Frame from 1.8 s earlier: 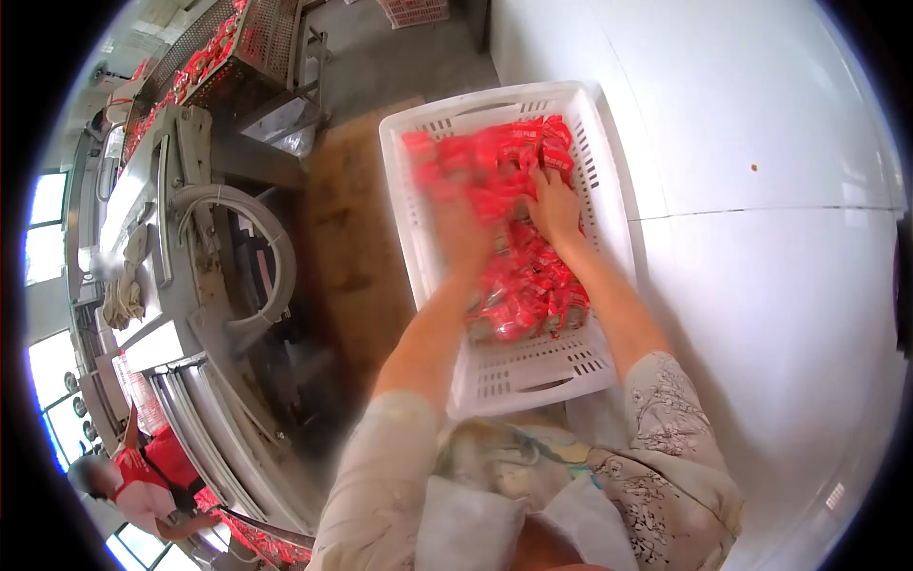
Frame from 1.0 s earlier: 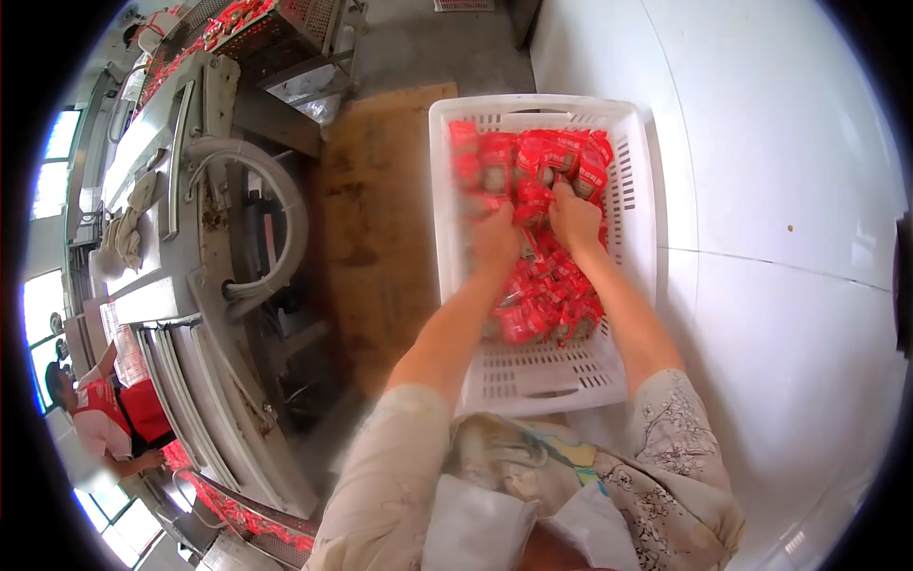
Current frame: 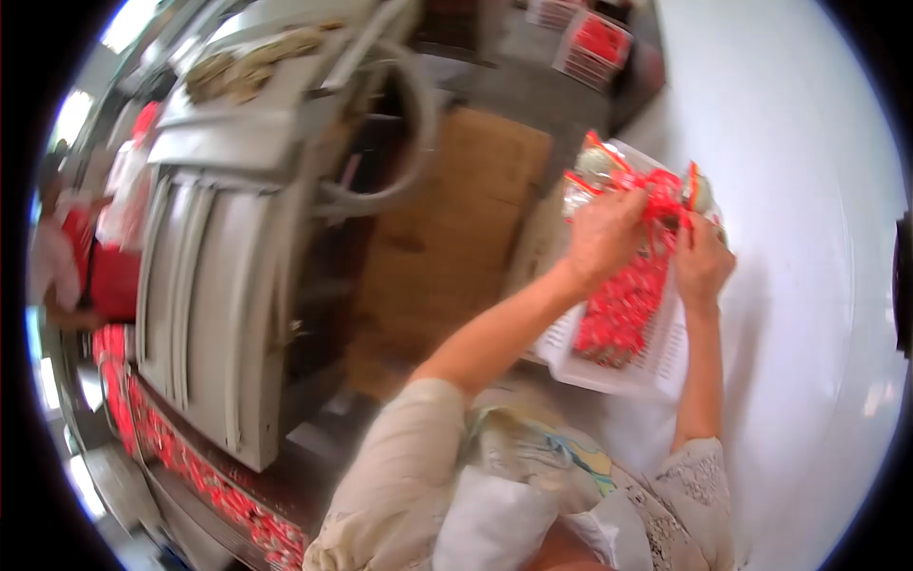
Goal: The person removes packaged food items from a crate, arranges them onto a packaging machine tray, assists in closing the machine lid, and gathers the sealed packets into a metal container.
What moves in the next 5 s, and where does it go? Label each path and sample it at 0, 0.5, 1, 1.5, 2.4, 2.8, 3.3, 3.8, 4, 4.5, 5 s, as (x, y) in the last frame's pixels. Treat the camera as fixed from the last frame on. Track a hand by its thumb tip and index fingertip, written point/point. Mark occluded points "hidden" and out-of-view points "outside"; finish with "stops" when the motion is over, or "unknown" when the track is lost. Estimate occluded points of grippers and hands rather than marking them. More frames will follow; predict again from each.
bunch of red egg packets: (645, 191) (228, 235) (198, 284) (194, 259) stops
red egg packet: hidden hidden hidden hidden (164, 338) (170, 373) (184, 395) (186, 394) (190, 400) (175, 394) (171, 396)
left hand: (638, 221)/(635, 210) (185, 295)/(176, 294) (168, 305)/(168, 310) (160, 297)/(144, 308) (159, 341)/(158, 343) (164, 384)/(164, 380) (180, 408)/(187, 406) (182, 408)/(187, 405) (184, 414)/(190, 411) (177, 406)/(184, 406) (165, 378)/(159, 375)
right hand: (687, 223)/(688, 214) (190, 272)/(185, 270) (163, 283)/(163, 277) (172, 216)/(182, 209) (169, 360)/(166, 358) (167, 368)/(171, 366) (172, 385)/(183, 385) (172, 383)/(183, 381) (178, 389)/(188, 385) (157, 381)/(161, 375) (176, 382)/(177, 376)

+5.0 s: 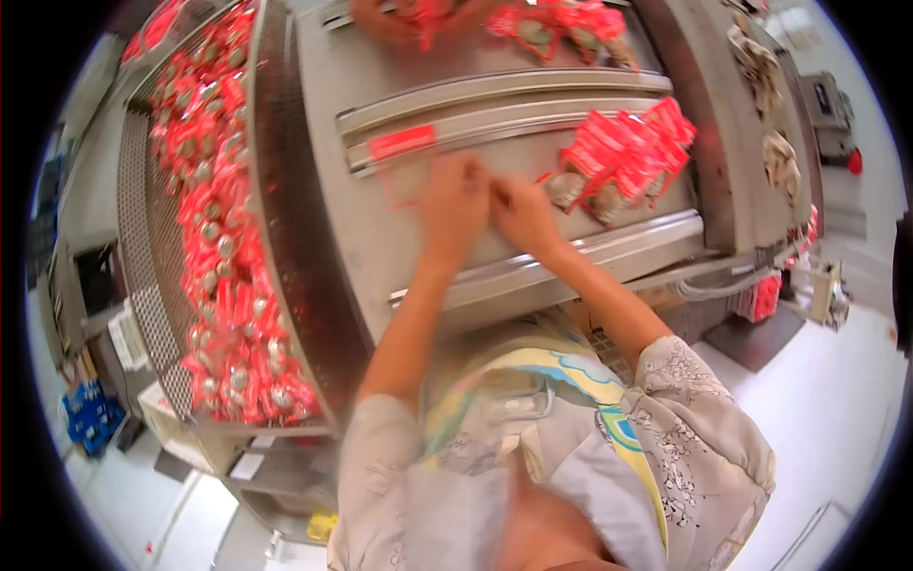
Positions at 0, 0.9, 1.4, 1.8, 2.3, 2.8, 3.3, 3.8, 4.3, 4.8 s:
red egg packet: hidden (495, 190) (495, 161) (481, 150) stops
red egg packet: hidden hidden hidden hidden (612, 198) (605, 200) (533, 253) (488, 260) (429, 241) (432, 255)
left hand: (480, 173)/(473, 154) (475, 190)/(483, 194) (487, 165)/(475, 158) (496, 185)/(505, 158) (548, 218)/(552, 189) (570, 217)/(573, 230) (526, 257)/(526, 262) (474, 281)/(474, 271) (410, 279)/(396, 263) (409, 280)/(395, 261)
right hand: (484, 196)/(489, 190) (519, 159)/(522, 172) (512, 132)/(515, 144) (492, 115)/(501, 101) (630, 191)/(650, 185) (615, 218)/(624, 215) (580, 245)/(571, 268) (506, 262)/(515, 267) (450, 261)/(465, 257) (456, 268)/(462, 259)

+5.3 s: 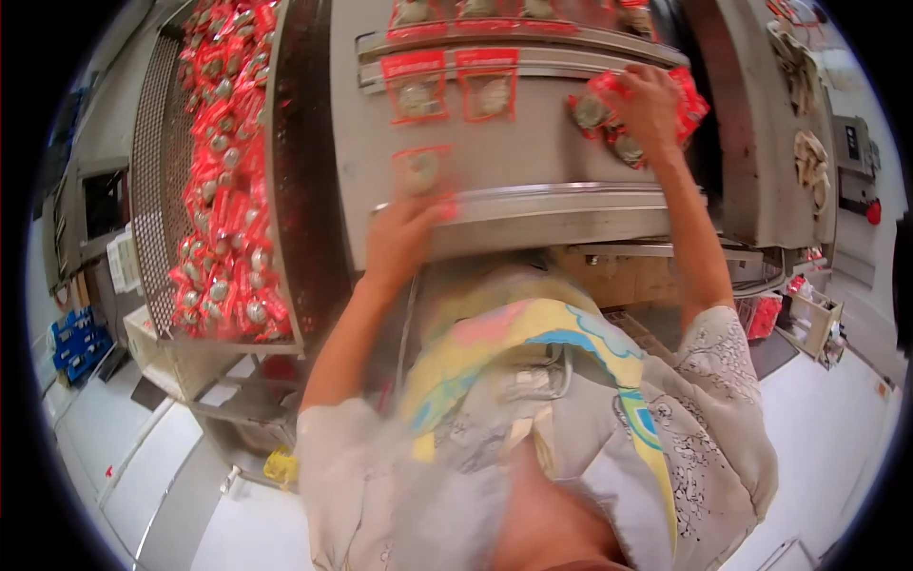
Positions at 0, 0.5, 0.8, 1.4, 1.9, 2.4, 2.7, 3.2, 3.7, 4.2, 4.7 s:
red egg packet: (599, 106) (558, 169) (562, 180) (502, 153) (500, 164) stops
red egg packet: hidden hidden hidden hidden hidden (636, 135) (638, 142) (591, 181) (587, 183) (574, 179) (553, 156)
left hand: (429, 223)/(440, 212) (544, 160)/(539, 167) (550, 189)/(536, 184) (481, 176)/(477, 156) (470, 182)/(465, 154) (490, 204)/(497, 184) (502, 221)/(510, 207) (576, 176)/(573, 184) (594, 188)/(586, 180) (566, 195)/(558, 183) (536, 178)/(524, 153)
right hand: (609, 90)/(617, 77) (566, 192)/(572, 183) (598, 181)/(602, 192) (529, 167)/(539, 173) (525, 185)/(537, 182) (620, 111)/(637, 105) (646, 142)/(655, 141) (629, 190)/(632, 193) (601, 186)/(603, 198) (599, 186)/(599, 196) (580, 175)/(582, 174)

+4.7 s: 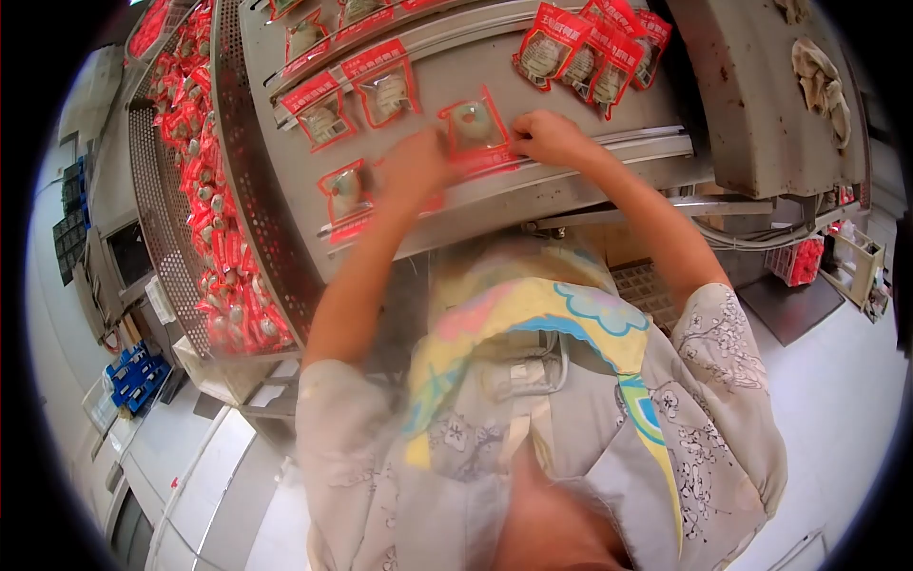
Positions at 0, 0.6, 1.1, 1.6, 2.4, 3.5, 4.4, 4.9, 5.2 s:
red egg packet: (548, 47) (548, 47) (548, 47) (504, 58) (476, 70) (452, 50) stops
red egg packet: hidden hidden hidden hidden hidden hidden (616, 85) (576, 127) (574, 141)
left hand: (452, 167)/(436, 143) (497, 179)/(484, 157) (529, 38)/(515, 27) (473, 45)/(479, 49) (442, 74)/(450, 76) (470, 82)/(448, 45) (457, 35)/(449, 17) (543, 77)/(551, 125) (561, 129)/(556, 141)
right hand: (510, 147)/(517, 143) (511, 156)/(517, 150) (561, 113)/(562, 114) (531, 57)/(530, 47) (488, 45)/(495, 57) (481, 38)/(489, 43) (616, 67)/(631, 70) (608, 133)/(607, 126) (619, 128)/(617, 133)

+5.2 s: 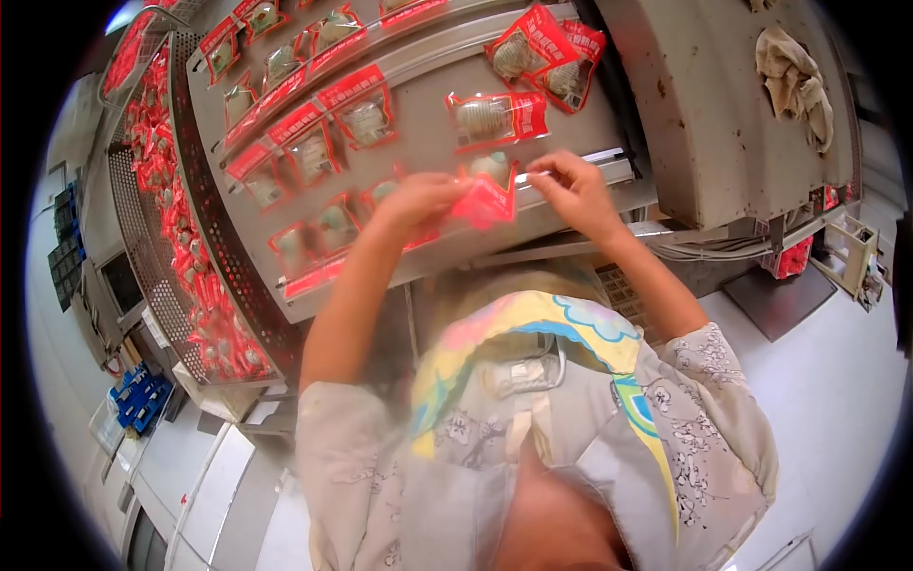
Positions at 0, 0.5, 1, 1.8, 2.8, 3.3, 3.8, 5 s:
red egg packet: (485, 190) (460, 163) (463, 151) (478, 146) (470, 160) (468, 161) (467, 181) (458, 187)
red egg packet: (496, 118) (496, 118) (496, 118) (496, 118) (496, 118) (496, 118) (496, 118) (432, 64)
left hand: (469, 181)/(468, 192) (448, 192)/(430, 170) (440, 184)/(417, 148) (465, 168)/(441, 156) (459, 193)/(448, 179) (446, 195)/(430, 174) (429, 186)/(415, 157) (434, 71)/(430, 57)
right hand: (527, 175)/(530, 176) (483, 168)/(504, 166) (491, 168)/(507, 157) (501, 163)/(502, 164) (498, 164)/(510, 159) (498, 176)/(510, 165) (498, 183)/(511, 173) (506, 55)/(518, 32)

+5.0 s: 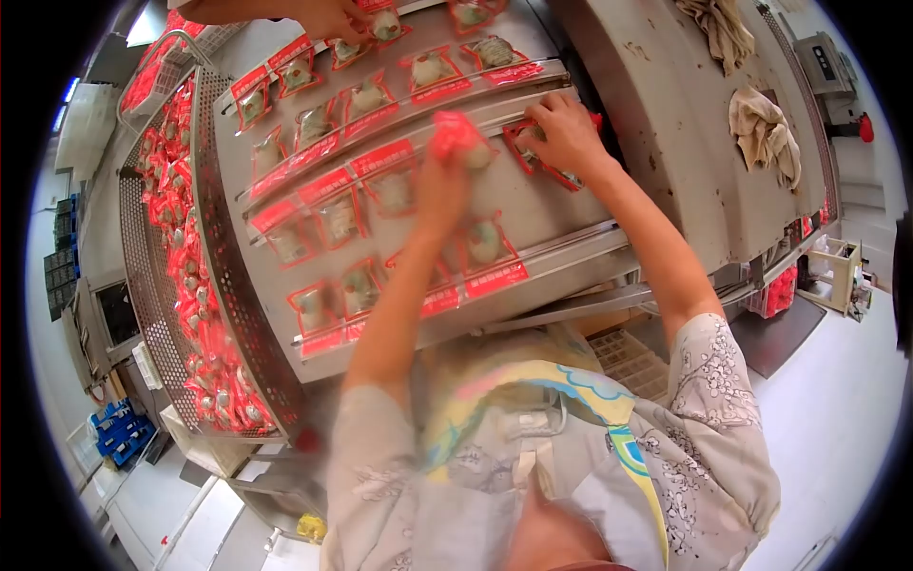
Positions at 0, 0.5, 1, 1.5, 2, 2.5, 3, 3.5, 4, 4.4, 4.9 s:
bunch of red egg packets: (556, 148) (552, 165) (552, 165) (552, 165) (552, 165) (552, 165) (552, 165) (568, 174) (581, 198) stops
red egg packet: (462, 144) (467, 154) (468, 180) (470, 175) (470, 169) (462, 151) (446, 150) (455, 155) stops
red egg packet: hidden hidden hidden hidden hidden hidden hidden (555, 161) (559, 169) (528, 151) (532, 148)
left hand: (462, 151)/(457, 137) (450, 153)/(462, 157) (443, 172)/(451, 179) (441, 169)/(453, 172) (440, 169)/(453, 173) (488, 191)/(476, 149) (467, 182)/(466, 151) (535, 154)/(536, 125) (547, 155)/(543, 153) (509, 142)/(513, 146) (502, 150)/(511, 151)
right hand: (522, 138)/(532, 117) (491, 139)/(506, 129) (482, 164)/(492, 171) (483, 150)/(489, 157) (481, 141)/(487, 152) (487, 142)/(492, 156) (452, 119)/(464, 115) (586, 157)/(596, 146) (580, 175)/(596, 160) (548, 134)/(543, 147) (549, 129)/(550, 133)

